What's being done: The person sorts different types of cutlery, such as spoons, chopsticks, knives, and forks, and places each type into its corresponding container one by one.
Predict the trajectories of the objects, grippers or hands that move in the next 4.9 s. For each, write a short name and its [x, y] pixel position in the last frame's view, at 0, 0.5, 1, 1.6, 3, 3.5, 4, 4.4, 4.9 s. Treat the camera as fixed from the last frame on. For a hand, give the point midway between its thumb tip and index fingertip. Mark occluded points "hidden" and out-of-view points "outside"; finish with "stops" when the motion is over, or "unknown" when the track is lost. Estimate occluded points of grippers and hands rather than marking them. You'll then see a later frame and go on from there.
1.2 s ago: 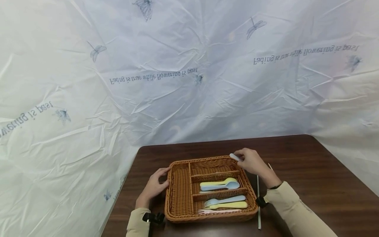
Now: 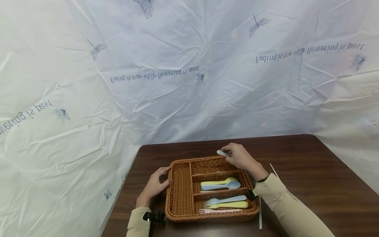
light blue plastic knife: [224, 154] [219, 155] [215, 155] [212, 156] [212, 170] stops
right hand: [225, 155] [220, 156] [216, 157] [212, 157] [217, 157] [225, 156] [232, 157] [238, 158] [248, 161]

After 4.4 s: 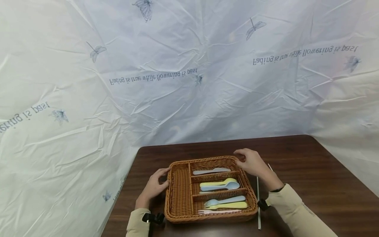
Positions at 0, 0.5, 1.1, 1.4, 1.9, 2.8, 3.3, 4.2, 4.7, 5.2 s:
pale greenish-white plastic knife: [277, 189] [277, 189] [277, 189] [277, 189] [277, 189] [287, 206] [288, 203] [267, 181] [262, 178] [256, 172]
right hand: [237, 159] [246, 162] [253, 167] [257, 171] [264, 176] [274, 183] [274, 182] [268, 184] [265, 181] [257, 174]

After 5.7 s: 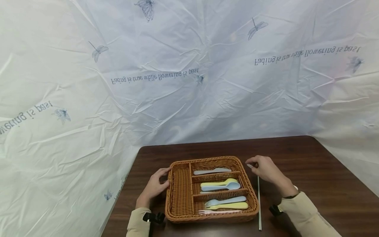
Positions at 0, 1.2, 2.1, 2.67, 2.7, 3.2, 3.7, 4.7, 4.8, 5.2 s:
pale greenish-white plastic knife: [250, 167] [238, 159] [227, 156] [223, 155] [223, 155] [218, 154] [214, 153] [213, 168] [210, 173] [210, 173]
right hand: [251, 167] [237, 160] [227, 157] [223, 156] [223, 156] [218, 155] [213, 155] [204, 155] [205, 155] [207, 155]

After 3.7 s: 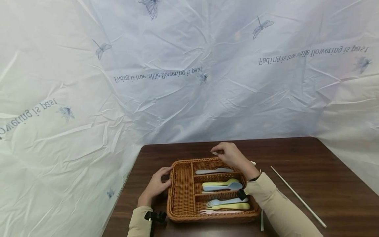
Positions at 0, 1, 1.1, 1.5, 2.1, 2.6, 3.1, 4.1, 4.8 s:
pale greenish-white plastic knife: [216, 153] [215, 168] [212, 173] stops
right hand: [216, 155] [206, 155] [207, 155] [209, 155] [219, 154] [227, 154] [236, 155] [256, 159] [264, 164]

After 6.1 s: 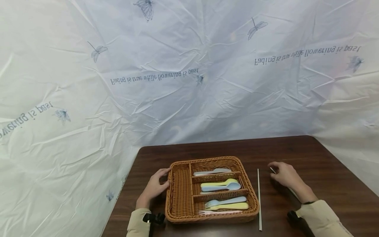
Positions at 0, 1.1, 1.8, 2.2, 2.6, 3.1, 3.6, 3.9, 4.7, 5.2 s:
pale green chopstick: [294, 194] [294, 195] [286, 192] [282, 191] [274, 185] [264, 180] [251, 174] [245, 172] [231, 168] [223, 165]
right hand: [273, 172] [281, 176] [278, 173] [274, 170] [268, 166] [259, 158] [247, 151] [239, 150] [226, 147] [219, 146]

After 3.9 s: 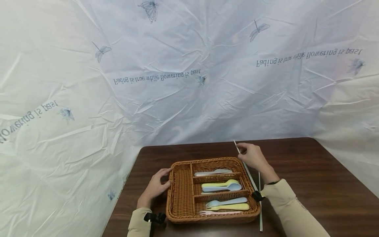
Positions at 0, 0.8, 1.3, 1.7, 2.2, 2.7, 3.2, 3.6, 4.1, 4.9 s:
pale green chopstick: [247, 169] [234, 166] [227, 165] [222, 164] [216, 163] [210, 162] [205, 162] [201, 163] [193, 165] [185, 179]
right hand: [241, 151] [227, 148] [221, 147] [216, 146] [211, 145] [206, 144] [200, 144] [196, 144] [190, 145] [183, 153]

